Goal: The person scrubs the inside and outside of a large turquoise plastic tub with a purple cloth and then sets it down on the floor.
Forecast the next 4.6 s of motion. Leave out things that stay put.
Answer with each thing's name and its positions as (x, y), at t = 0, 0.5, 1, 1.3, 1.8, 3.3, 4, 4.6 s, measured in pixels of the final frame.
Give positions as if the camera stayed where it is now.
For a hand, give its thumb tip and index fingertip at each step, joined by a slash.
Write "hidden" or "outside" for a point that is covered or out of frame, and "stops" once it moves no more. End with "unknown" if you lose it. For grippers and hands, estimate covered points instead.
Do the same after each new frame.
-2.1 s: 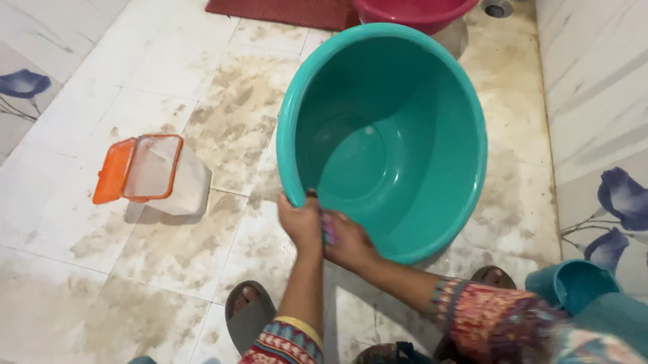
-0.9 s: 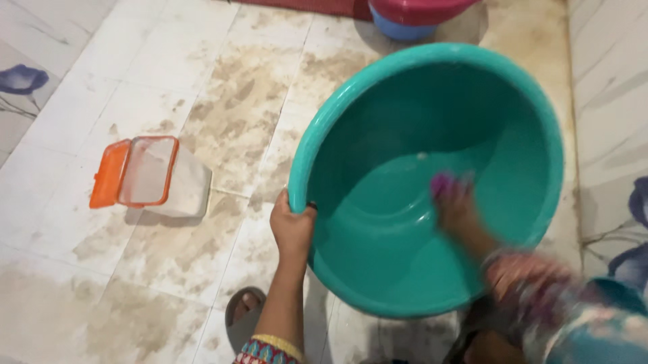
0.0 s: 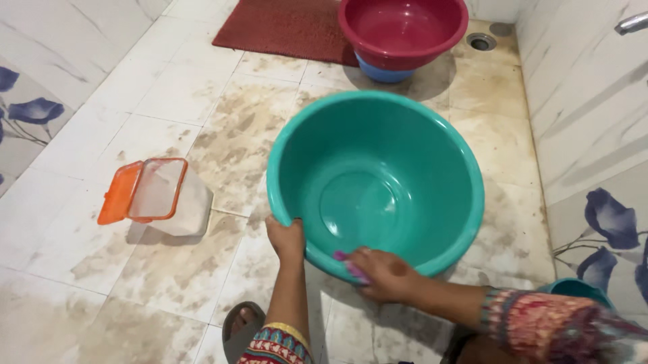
large turquoise plastic tub: (375, 187) (384, 200) (393, 195) (390, 192) (392, 193) (379, 186) stops
purple cloth: (351, 267) (372, 191) (346, 213) (330, 235) (356, 182) (317, 204) (377, 172) (363, 201)
left hand: (296, 217)/(282, 213) (292, 195)/(273, 179) (292, 183)/(280, 170) (290, 180)/(277, 165) (291, 181)/(278, 166) (282, 181)/(266, 170) (281, 179)/(265, 168) (281, 179)/(267, 181)
right hand: (363, 286)/(346, 258) (377, 197)/(368, 194) (353, 210)/(339, 214) (340, 238)/(333, 220) (352, 207)/(342, 197) (328, 222)/(315, 211) (370, 194)/(366, 181) (357, 212)/(354, 207)

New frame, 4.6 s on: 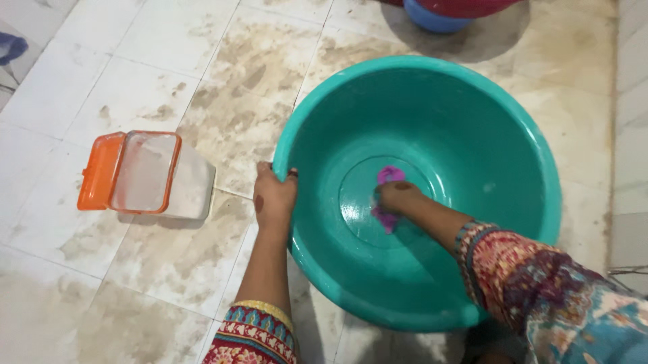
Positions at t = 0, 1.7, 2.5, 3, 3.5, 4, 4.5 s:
large turquoise plastic tub: (416, 193) (442, 221) (441, 228) (446, 221) (439, 225) (438, 227) (435, 229)
purple cloth: (388, 192) (374, 193) (364, 227) (341, 222) (355, 272) (412, 212) (407, 217)
left hand: (292, 170)/(273, 168) (313, 187)/(295, 166) stops
right hand: (379, 205)/(376, 197) (390, 194)/(380, 187) (379, 238)/(372, 220) (351, 243)/(342, 226) (380, 287)/(354, 273) (387, 248)/(384, 218) (392, 247)/(395, 217)

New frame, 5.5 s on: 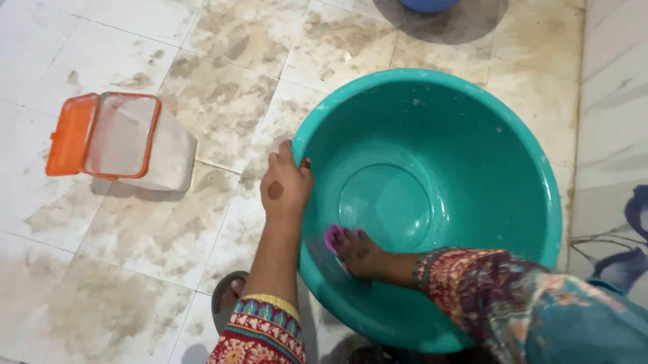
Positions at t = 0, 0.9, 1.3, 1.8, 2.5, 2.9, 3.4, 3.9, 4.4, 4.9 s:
large turquoise plastic tub: (426, 210) (438, 208) (432, 207) (436, 207) (434, 205) (439, 206) (434, 200) (439, 194) (433, 207) (430, 197)
purple cloth: (334, 241) (358, 168) (371, 255) (447, 195) (442, 198) (348, 196) (401, 243) (425, 153) (339, 232) (478, 275)
left hand: (306, 161)/(286, 143) (312, 164)/(293, 143) (311, 165)/(292, 149) (312, 164)/(292, 149) (309, 165)/(289, 151) (311, 166)/(292, 150) (311, 164)/(291, 151) (312, 164)/(293, 152) (318, 164)/(298, 156) (315, 171)/(291, 159)
right hand: (342, 269)/(337, 243) (372, 183)/(364, 171) (372, 266)/(364, 242) (400, 217)/(410, 188) (410, 218)/(423, 185) (339, 226)/(352, 193) (389, 276)/(389, 250) (415, 181)/(418, 158) (337, 246)/(342, 248) (484, 298)/(458, 281)

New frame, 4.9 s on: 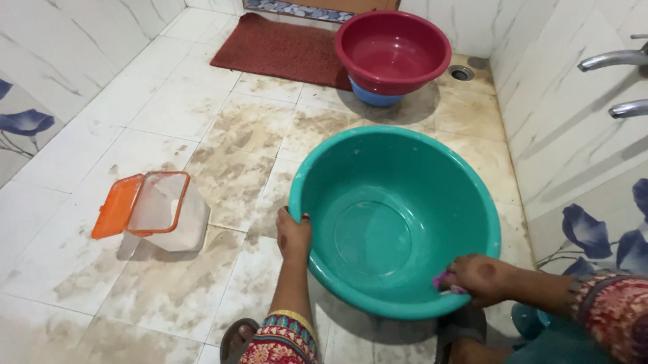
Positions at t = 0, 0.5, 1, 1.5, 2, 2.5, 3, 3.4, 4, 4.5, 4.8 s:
large turquoise plastic tub: (394, 222) (369, 196) (373, 203) (375, 214) (392, 240) (397, 243) (399, 239) (369, 222) (378, 229) (375, 233) (356, 227)
purple cloth: (446, 281) (325, 262) (390, 278) (389, 286) (331, 162) (353, 161) (391, 130) (438, 200) (372, 131) (329, 162) (428, 176)
left hand: (304, 214)/(285, 207) (294, 229)/(277, 225) (293, 225)/(275, 220) (287, 222)/(271, 204) (321, 217)/(318, 183) (334, 217)/(330, 179) (325, 217)/(325, 178) (293, 220)/(278, 183) (306, 222)/(305, 182) (304, 220)/(306, 183) (284, 229)/(273, 197)
right hand: (455, 301)/(432, 290) (336, 283)/(324, 256) (404, 289)/(379, 270) (392, 286)/(380, 267) (350, 193)/(337, 165) (370, 186)/(358, 167) (395, 175)/(392, 144) (433, 186)/(447, 179) (376, 159)/(368, 141) (337, 183)/(326, 165) (425, 161)/(430, 150)

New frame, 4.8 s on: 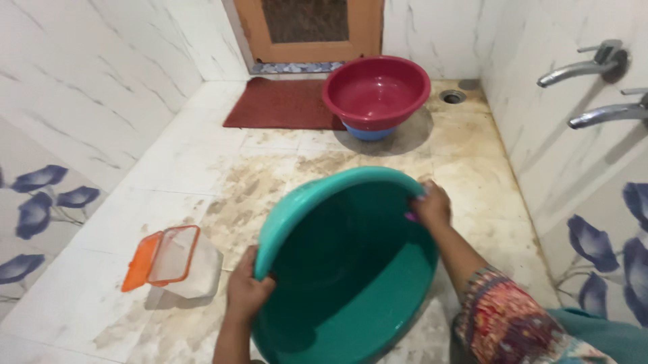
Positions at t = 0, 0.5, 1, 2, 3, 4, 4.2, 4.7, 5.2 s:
large turquoise plastic tub: (345, 266) (361, 269) (361, 271) (363, 276) (358, 278) (381, 259) (376, 260) (372, 259) (363, 258)
purple cloth: (414, 208) (306, 202) (294, 214) (366, 175) (369, 176) (330, 181) (366, 163) (378, 157) (408, 182)
left hand: (277, 275)/(266, 245) (300, 268)/(293, 232) (302, 264)/(293, 238) (301, 270)/(297, 233) (287, 274)/(285, 241) (293, 277)/(282, 256) (295, 278)/(283, 256) (290, 280)/(278, 257) (280, 291)/(273, 269)
right hand: (409, 194)/(412, 183) (317, 228)/(303, 214) (315, 243)/(297, 228) (368, 168)/(371, 167) (381, 181)/(377, 175) (346, 193)/(338, 186) (369, 176)/(361, 168) (380, 171)/(379, 158) (416, 163)/(419, 158)

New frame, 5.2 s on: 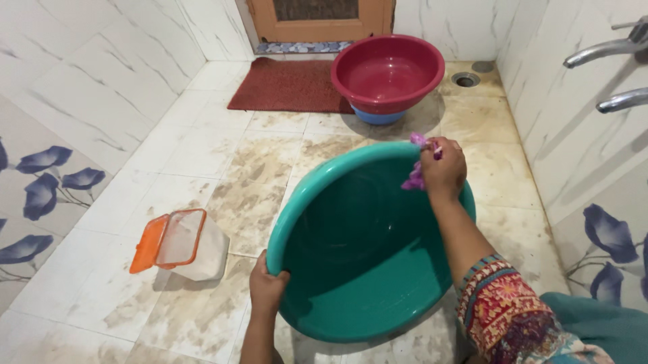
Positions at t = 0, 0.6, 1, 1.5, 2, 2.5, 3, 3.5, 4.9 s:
large turquoise plastic tub: (370, 242) (354, 250) (369, 264) (380, 261) (342, 231) (383, 253) (388, 254) (382, 257) (368, 270)
purple cloth: (417, 165) (321, 213) (382, 192) (390, 214) (406, 257) (350, 173) (455, 132) (410, 173) (401, 189)
left hand: (285, 273)/(279, 252) (291, 231)/(284, 224) (290, 246)/(272, 235) (306, 239)/(288, 239) (293, 230)/(272, 220) (341, 240)/(322, 227) (327, 241)/(315, 237) (352, 209)/(338, 191) (343, 203)/(333, 198)
right hand: (426, 145)/(430, 140) (323, 216)/(330, 210) (382, 163)/(391, 167) (379, 180)/(372, 178) (384, 243)/(368, 250) (340, 140)/(327, 141) (451, 105)/(437, 110) (425, 129)/(423, 139) (359, 173)/(360, 173)

